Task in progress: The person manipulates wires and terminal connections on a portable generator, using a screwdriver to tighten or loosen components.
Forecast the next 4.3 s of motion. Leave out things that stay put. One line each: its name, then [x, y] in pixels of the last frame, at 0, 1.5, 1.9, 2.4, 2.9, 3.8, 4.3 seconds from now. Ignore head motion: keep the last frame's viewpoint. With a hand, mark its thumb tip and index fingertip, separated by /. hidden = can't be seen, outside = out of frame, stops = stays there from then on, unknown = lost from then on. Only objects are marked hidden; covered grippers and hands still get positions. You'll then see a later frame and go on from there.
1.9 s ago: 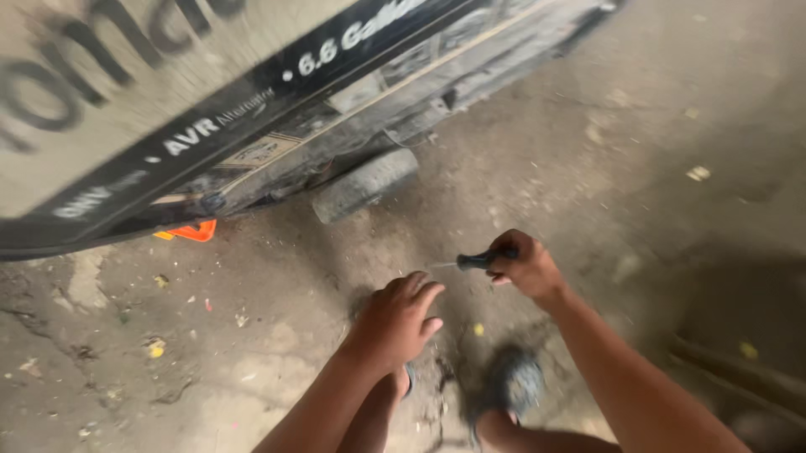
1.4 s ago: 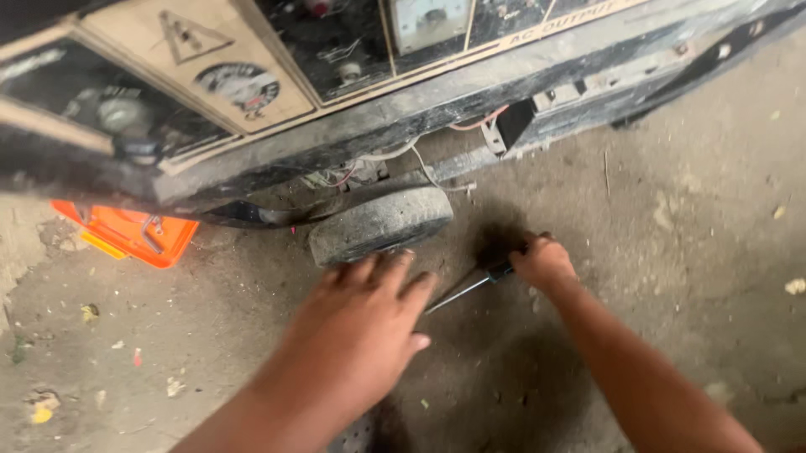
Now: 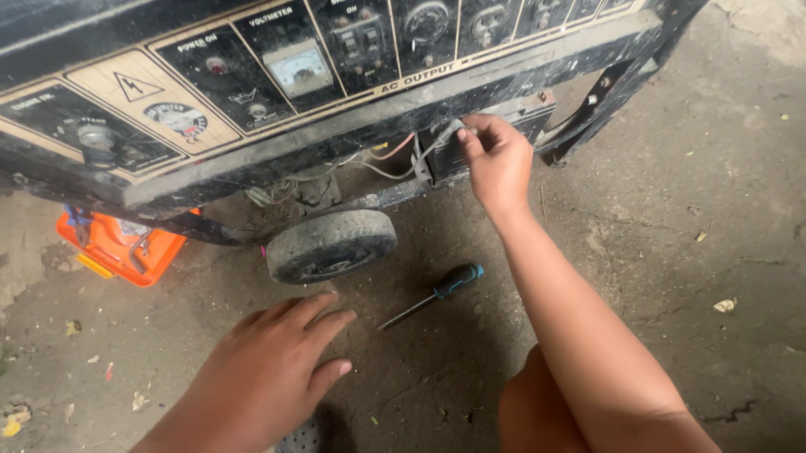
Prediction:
grey battery cable with terminal boot: [443, 133] [413, 176] [410, 174] [412, 192] [407, 201] [411, 194] [408, 194]
left hand: [345, 367]/[344, 310] [421, 184]/[413, 168] [424, 181]/[422, 166] [426, 217]/[407, 206] [419, 219]/[413, 213] [422, 210]/[413, 205] [419, 210]/[408, 207]
right hand: [464, 134]/[468, 122] [429, 184]/[438, 171] [442, 190]/[438, 180] [435, 196]/[435, 198] [430, 209]/[429, 212] [434, 200]/[436, 205] [429, 200]/[436, 208]

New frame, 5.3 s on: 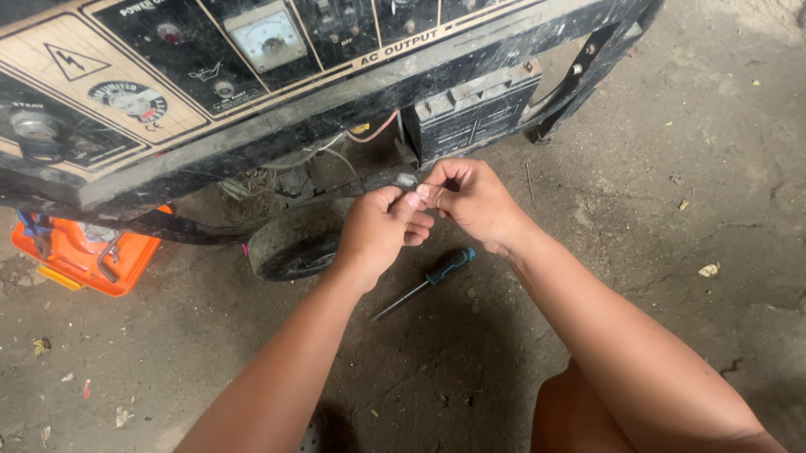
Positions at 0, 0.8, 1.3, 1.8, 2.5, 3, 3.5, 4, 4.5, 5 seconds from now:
grey battery cable with terminal boot: [404, 181] [410, 184] [408, 184] [402, 192] [404, 193] [395, 200] [403, 198] [406, 192] stops
left hand: [417, 194]/[426, 206] [421, 205]/[408, 200] [418, 195]/[421, 206] [406, 198]/[422, 215] [411, 204]/[425, 210] [401, 213]/[412, 219] [409, 210]/[419, 218] [412, 199]/[427, 212] stops
right hand: [419, 192]/[427, 197] [422, 194]/[429, 200] [425, 196]/[425, 197] [419, 204]/[420, 206] [422, 193]/[428, 175] [466, 139]/[455, 115] [460, 147]/[447, 132] [422, 199]/[424, 208] stops

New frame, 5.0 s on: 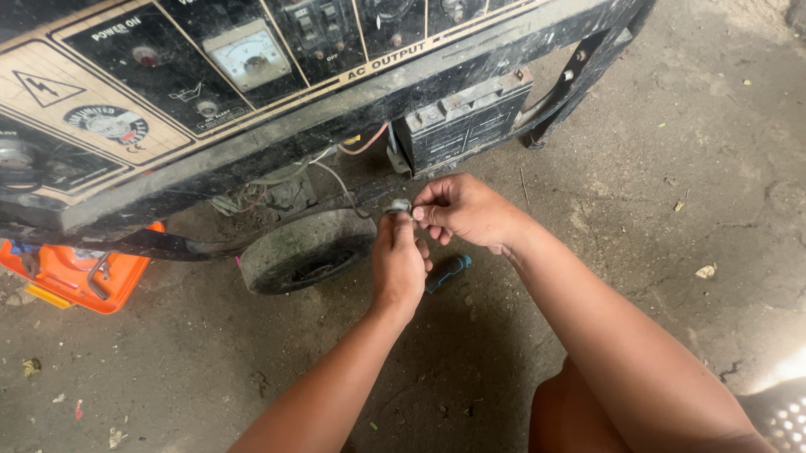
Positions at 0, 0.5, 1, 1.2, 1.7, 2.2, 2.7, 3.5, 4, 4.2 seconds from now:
left hand: [404, 216]/[422, 226] [400, 214]/[419, 223] [406, 217]/[423, 225] [403, 216]/[420, 229] [405, 221]/[420, 231] [408, 221]/[426, 230] [405, 215]/[423, 234] [400, 215]/[412, 239] stops
right hand: [416, 216]/[415, 217] [415, 216]/[414, 219] [417, 216]/[414, 217] [416, 214]/[414, 218] [419, 220]/[415, 220] [417, 225]/[417, 225] [416, 223]/[416, 224] [487, 85]/[485, 95] [492, 81]/[489, 97] [506, 72]/[514, 79]

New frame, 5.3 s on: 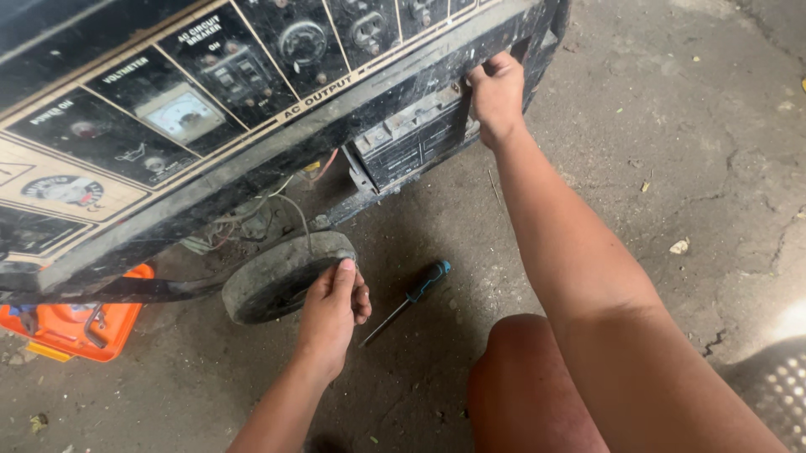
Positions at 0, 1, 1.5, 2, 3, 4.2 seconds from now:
grey battery cable with terminal boot: [340, 255] [328, 215] [342, 224] [373, 210] [372, 231] [375, 226]
left hand: [348, 262]/[360, 283] [336, 218]/[344, 251] [359, 226]/[364, 256] [385, 209]/[395, 229] [379, 233]/[395, 254] [381, 233]/[395, 249]
right hand: [468, 67]/[465, 65] [471, 70]/[472, 63] [476, 74]/[473, 68] [425, 172]/[423, 180] [391, 240]/[389, 241] [394, 240]/[390, 237]

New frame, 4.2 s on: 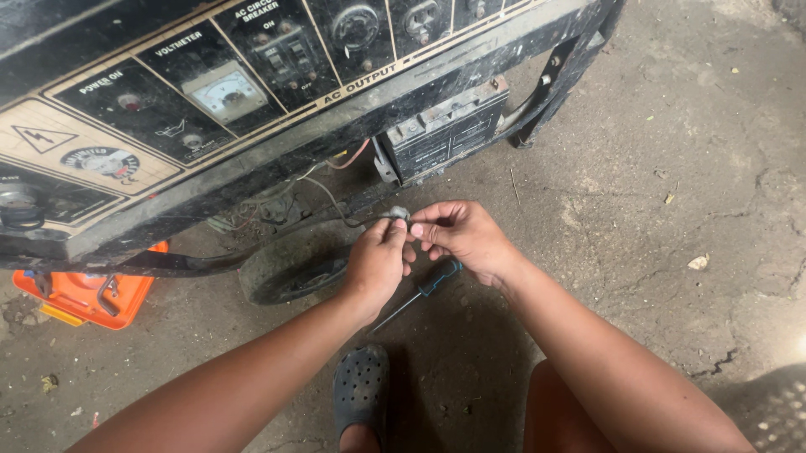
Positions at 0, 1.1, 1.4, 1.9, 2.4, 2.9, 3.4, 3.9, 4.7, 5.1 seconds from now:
grey battery cable with terminal boot: [397, 213] [396, 172] [394, 170] [399, 144] [388, 139] [378, 141] [390, 144] [389, 145] [387, 137] [385, 136]
left hand: [403, 220]/[415, 237] [396, 190]/[397, 182] [392, 190]/[395, 184] [395, 172]/[395, 170] [389, 175]/[386, 179] [381, 178]/[379, 176] [400, 190]/[398, 189] [401, 186]/[397, 187] [387, 159]/[393, 160] [393, 151]/[391, 152]
right hand: [416, 228]/[411, 224] [421, 168]/[418, 175] [429, 168]/[423, 165] [420, 140]/[420, 138] [408, 129]/[410, 123] [401, 133]/[404, 125] [405, 139]/[408, 127] [400, 142]/[400, 127] [399, 136]/[402, 124] [403, 133]/[405, 125]

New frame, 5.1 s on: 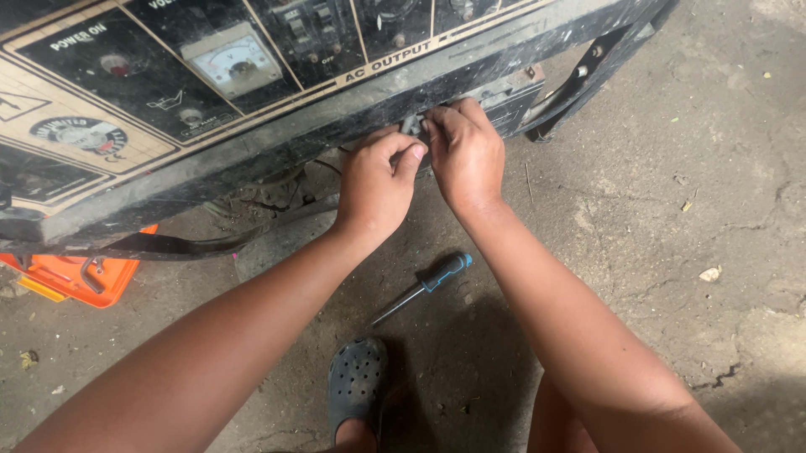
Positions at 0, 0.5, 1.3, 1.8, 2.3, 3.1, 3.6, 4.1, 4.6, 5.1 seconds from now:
left hand: [420, 144]/[417, 145] [422, 138]/[420, 135] [422, 137]/[428, 139] [431, 135]/[430, 134] [412, 144]/[400, 149] [427, 157]/[435, 164] [426, 156]/[421, 155] [414, 145]/[414, 145] [432, 143]/[426, 145] [425, 145]/[422, 143]

